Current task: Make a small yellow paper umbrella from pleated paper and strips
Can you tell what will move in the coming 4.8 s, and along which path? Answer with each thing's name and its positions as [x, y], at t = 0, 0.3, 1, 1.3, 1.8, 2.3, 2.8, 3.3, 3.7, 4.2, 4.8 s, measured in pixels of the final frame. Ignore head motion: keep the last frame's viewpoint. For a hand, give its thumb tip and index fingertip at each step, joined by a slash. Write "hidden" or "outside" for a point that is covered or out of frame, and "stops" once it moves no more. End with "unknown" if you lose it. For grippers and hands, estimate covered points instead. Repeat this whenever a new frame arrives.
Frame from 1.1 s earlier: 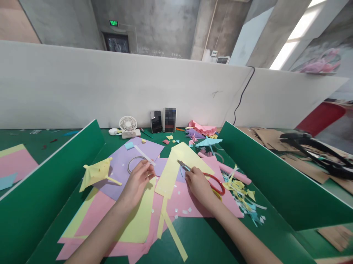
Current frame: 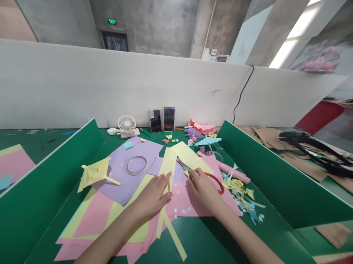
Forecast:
left hand: [171, 192]/[173, 173] [170, 189]/[170, 171] [169, 187]/[170, 170] [169, 186]/[169, 169] [170, 187]/[169, 170] [170, 186]/[169, 169] [169, 186]/[169, 171] [169, 187]/[169, 171] [169, 188]/[169, 173] [169, 188]/[170, 174] [162, 171]/[164, 173]
right hand: [190, 178]/[187, 178] [186, 183]/[180, 176] [184, 197]/[179, 190] [183, 203]/[180, 187] [183, 193]/[183, 173] [188, 196]/[183, 194] [179, 214]/[172, 199] [210, 211]/[201, 210] [235, 200]/[231, 200] [236, 184]/[231, 184] [237, 184]/[230, 184]

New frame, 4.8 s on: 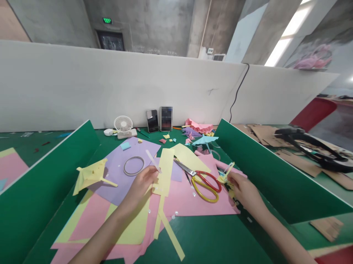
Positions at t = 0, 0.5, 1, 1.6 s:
piece of white double-sided tape: [153, 161] [154, 159] [162, 162] [160, 166]

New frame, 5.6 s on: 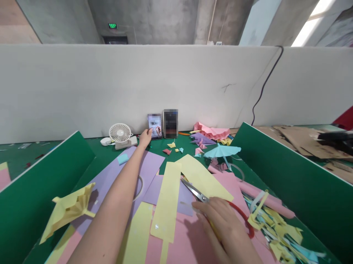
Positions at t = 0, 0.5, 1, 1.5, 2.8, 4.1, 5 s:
piece of white double-sided tape: hidden [195, 212] [211, 247] [210, 239] [216, 215] [205, 224] [216, 216]
narrow yellow paper strip: hidden hidden outside outside [171, 247] [166, 233] [182, 221]
right hand: [203, 213]/[192, 210] [202, 214]/[194, 200] [212, 200]/[207, 203] [209, 199]/[205, 201] [204, 217]/[210, 218] [192, 226]/[199, 218] [202, 212]/[213, 207]

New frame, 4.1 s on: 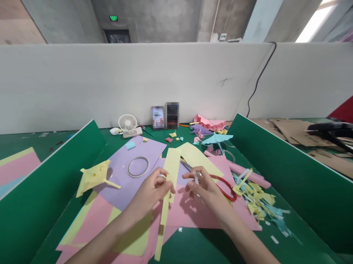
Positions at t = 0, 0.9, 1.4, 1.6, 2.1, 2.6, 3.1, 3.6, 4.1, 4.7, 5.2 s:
piece of white double-sided tape: [196, 180] [205, 177] [208, 178] [193, 181] [186, 191] [188, 181] [186, 190] [188, 192] [188, 192] [187, 193] [183, 190]
narrow yellow paper strip: [168, 183] [180, 177] [176, 172] [177, 179] [176, 187] [179, 178] [178, 190] [178, 193] [178, 194] [178, 195] [179, 189]
left hand: [172, 181]/[169, 180] [170, 178]/[169, 184] [164, 174]/[165, 175] [170, 179]/[171, 178] [179, 186]/[177, 193] [172, 177]/[171, 184] [179, 189]/[181, 187] [181, 193]/[183, 188] [182, 195]/[183, 187] [180, 199]/[184, 183] [176, 188]/[178, 177]
right hand: [186, 180]/[192, 178] [194, 173]/[203, 172] [203, 166]/[204, 171] [191, 178]/[192, 186] [180, 188]/[179, 192] [191, 178]/[190, 181] [183, 188]/[181, 193] [182, 192]/[182, 196] [183, 193]/[183, 197] [182, 193]/[181, 196] [185, 190]/[175, 190]

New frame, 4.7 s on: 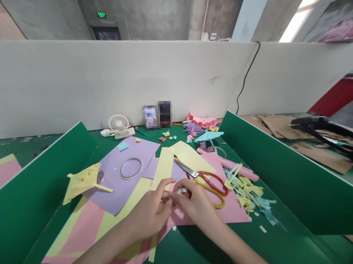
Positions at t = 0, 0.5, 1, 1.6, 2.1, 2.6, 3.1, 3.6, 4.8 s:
piece of white double-sided tape: [180, 191] [176, 189] [176, 188] [176, 188] [175, 182] [171, 185] [172, 187] [172, 190] [171, 192]
narrow yellow paper strip: [170, 194] [171, 188] [172, 184] [170, 188] [172, 178] [173, 183] [173, 185] [174, 188] [171, 190]
left hand: [172, 198]/[177, 182] [168, 187]/[171, 176] [166, 185]/[169, 179] [165, 192]/[173, 186] [163, 181]/[167, 181] [167, 183]/[171, 184] [172, 187]/[173, 185] [173, 188]/[176, 187] [171, 186]/[172, 196]
right hand: [175, 192]/[174, 195] [178, 188]/[167, 190] [179, 185]/[174, 170] [173, 190]/[174, 190] [176, 184]/[174, 183] [180, 182]/[178, 186] [179, 186]/[177, 191] [180, 187]/[178, 192] [176, 188]/[171, 192]

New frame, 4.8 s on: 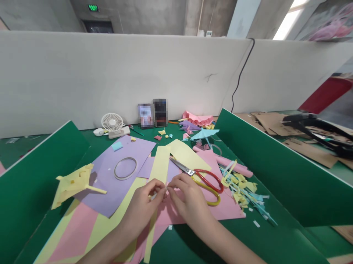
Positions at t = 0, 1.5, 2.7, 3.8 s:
piece of white double-sided tape: [167, 191] [148, 184] [145, 175] [149, 181]
narrow yellow paper strip: [167, 190] [162, 182] [156, 176] [159, 181]
left hand: [166, 186]/[168, 196] [157, 180]/[156, 186] [153, 172]/[153, 175] [159, 178]/[158, 187]
right hand: [171, 187]/[166, 192] [175, 177]/[183, 152] [182, 169]/[178, 169] [175, 180]/[174, 185]

